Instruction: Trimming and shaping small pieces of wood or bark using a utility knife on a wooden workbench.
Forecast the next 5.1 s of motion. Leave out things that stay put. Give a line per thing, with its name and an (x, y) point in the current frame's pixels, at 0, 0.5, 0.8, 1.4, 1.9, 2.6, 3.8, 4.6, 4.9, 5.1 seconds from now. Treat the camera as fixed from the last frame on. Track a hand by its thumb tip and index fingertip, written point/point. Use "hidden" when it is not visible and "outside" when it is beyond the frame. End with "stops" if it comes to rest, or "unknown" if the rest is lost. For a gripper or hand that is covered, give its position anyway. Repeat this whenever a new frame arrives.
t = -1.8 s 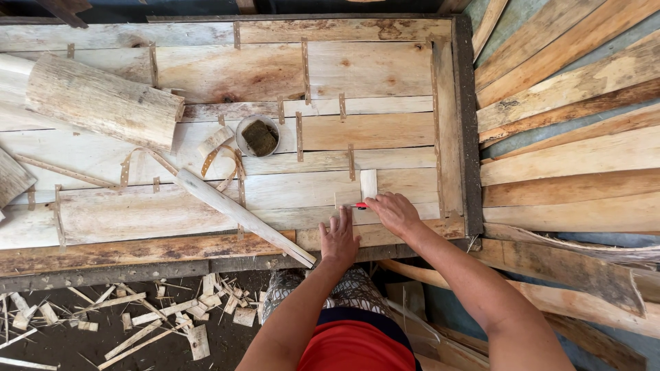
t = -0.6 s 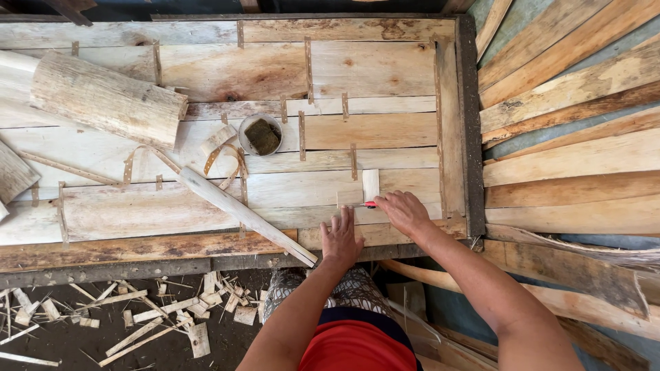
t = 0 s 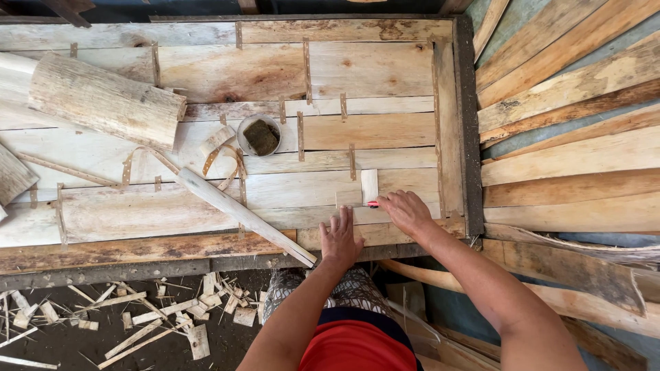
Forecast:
red utility knife: (370, 204) (372, 204) (380, 203) (352, 198) (367, 177) (384, 186) (380, 185) stops
small pale veneer offcut: (348, 198) (348, 199) (348, 197) (345, 203) (352, 184) (271, 172) stops
right hand: (392, 206)/(382, 200) (396, 207)/(386, 203) (401, 203)/(390, 198) (355, 204)/(358, 196) (363, 186)/(367, 183) (374, 192)/(383, 185) stops

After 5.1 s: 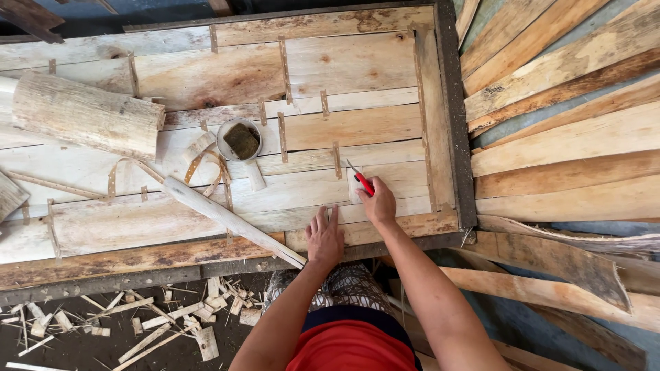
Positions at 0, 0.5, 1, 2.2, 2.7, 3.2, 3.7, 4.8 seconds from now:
red utility knife: (363, 181) (365, 185) (340, 223) (333, 223) (332, 223) (332, 222) (329, 224) (331, 204)
left hand: (342, 233)/(333, 205) (334, 229)/(326, 206) (323, 230)/(325, 209) (319, 228)/(321, 207) (319, 229)/(320, 207) (321, 231)/(322, 207) (320, 234)/(321, 209) (316, 230)/(321, 209)
right hand: (356, 189)/(367, 184) (360, 187)/(366, 184) (343, 238)/(347, 214) (336, 239)/(342, 216) (333, 240)/(342, 218) (334, 242)/(342, 216) (332, 246)/(339, 219) (333, 211)/(337, 204)

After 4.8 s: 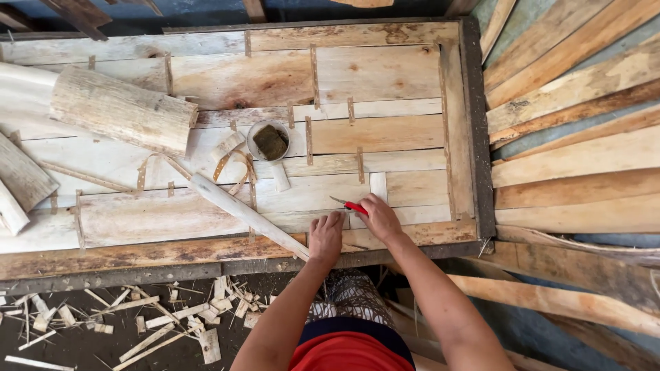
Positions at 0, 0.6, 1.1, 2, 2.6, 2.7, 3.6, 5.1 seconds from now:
red utility knife: (354, 207) (350, 209) (341, 189) (299, 197) (291, 190) (288, 190) stops
left hand: (337, 232)/(343, 212) (338, 231)/(343, 213) (325, 214)/(325, 207) (273, 185)/(274, 173) (275, 196)/(280, 177) (274, 198)/(279, 176) (277, 199)/(281, 176) (279, 199)/(281, 177)
right hand: (355, 214)/(360, 208) (355, 218)/(359, 211) (329, 203)/(330, 203) (299, 207)/(302, 190) (295, 207)/(302, 179) (295, 208)/(297, 177) (290, 208)/(292, 179) (292, 210)/(292, 181)

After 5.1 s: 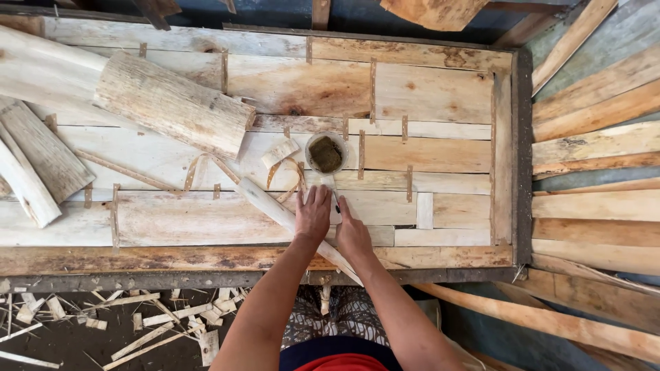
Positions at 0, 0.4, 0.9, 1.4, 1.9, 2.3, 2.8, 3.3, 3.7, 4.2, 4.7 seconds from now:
red utility knife: (337, 206) (338, 206) (337, 200) (337, 200) (338, 203) (346, 219) (351, 224) (339, 221) stops
thin wood sliver: hidden hidden hidden hidden hidden hidden hidden (326, 211) (330, 214) (349, 232) (401, 229)
left hand: (323, 210)/(327, 189) (323, 210)/(327, 189) (323, 212)/(327, 189) (326, 212)/(328, 189) (324, 208)/(327, 188) (322, 201)/(329, 196) (318, 197)/(323, 193) (327, 210)/(326, 210) (329, 214)/(326, 212) (351, 234)/(348, 231) (382, 241)/(386, 232)
right hand: (342, 224)/(344, 195) (343, 224)/(347, 196) (341, 218)/(348, 190) (341, 216)/(346, 188) (343, 223)/(347, 195) (349, 230)/(351, 225) (350, 235)/(354, 226) (336, 211)/(335, 208) (339, 232)/(338, 232) (356, 232)/(355, 233) (415, 230)/(416, 228)

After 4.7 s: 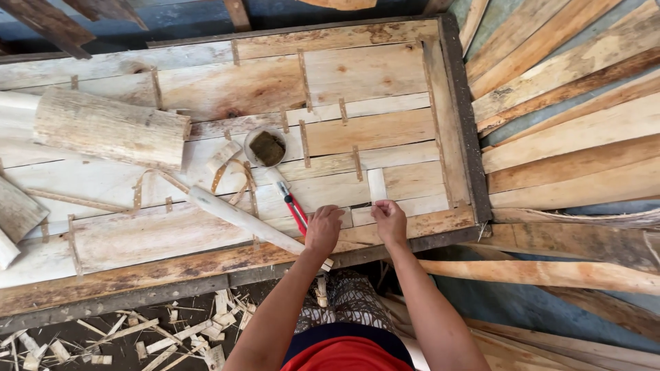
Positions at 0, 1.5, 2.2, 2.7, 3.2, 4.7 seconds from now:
left hand: (340, 222)/(343, 213) (340, 229)/(352, 208) (344, 227)/(351, 204) (344, 227)/(351, 204) (346, 227)/(352, 205) (354, 230)/(355, 206)

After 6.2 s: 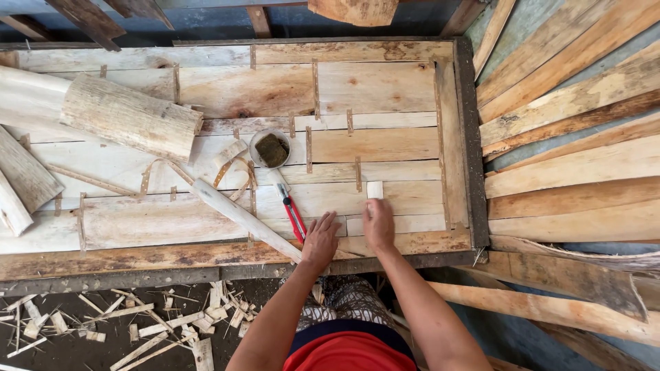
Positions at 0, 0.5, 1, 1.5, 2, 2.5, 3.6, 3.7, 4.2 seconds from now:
red utility knife: (293, 213) (293, 213) (285, 215) (274, 196) (269, 186) (261, 193) (92, 98) stops
small pale veneer offcut: (277, 180) (277, 180) (277, 180) (277, 180) (278, 187) hidden (138, 119) (147, 110) (147, 110)
long narrow pale wood strip: (253, 224) (253, 224) (251, 232) (204, 230) (216, 164) (214, 162) (75, 128) (78, 114) (78, 114)
left hand: (336, 240)/(340, 224) (337, 233)/(339, 223) (262, 227)/(228, 225) (212, 230)/(182, 215) (213, 168)/(197, 162) (209, 167)/(195, 151) (72, 116)/(36, 90) (91, 123)/(83, 110) (224, 182)/(219, 182)
right hand: (363, 208)/(366, 201) (378, 203)/(383, 192) (285, 225)/(290, 207) (270, 206)/(274, 194) (263, 196)/(274, 181) (255, 198)/(261, 198) (119, 130)/(122, 123) (144, 141)/(150, 129) (260, 200)/(262, 197)

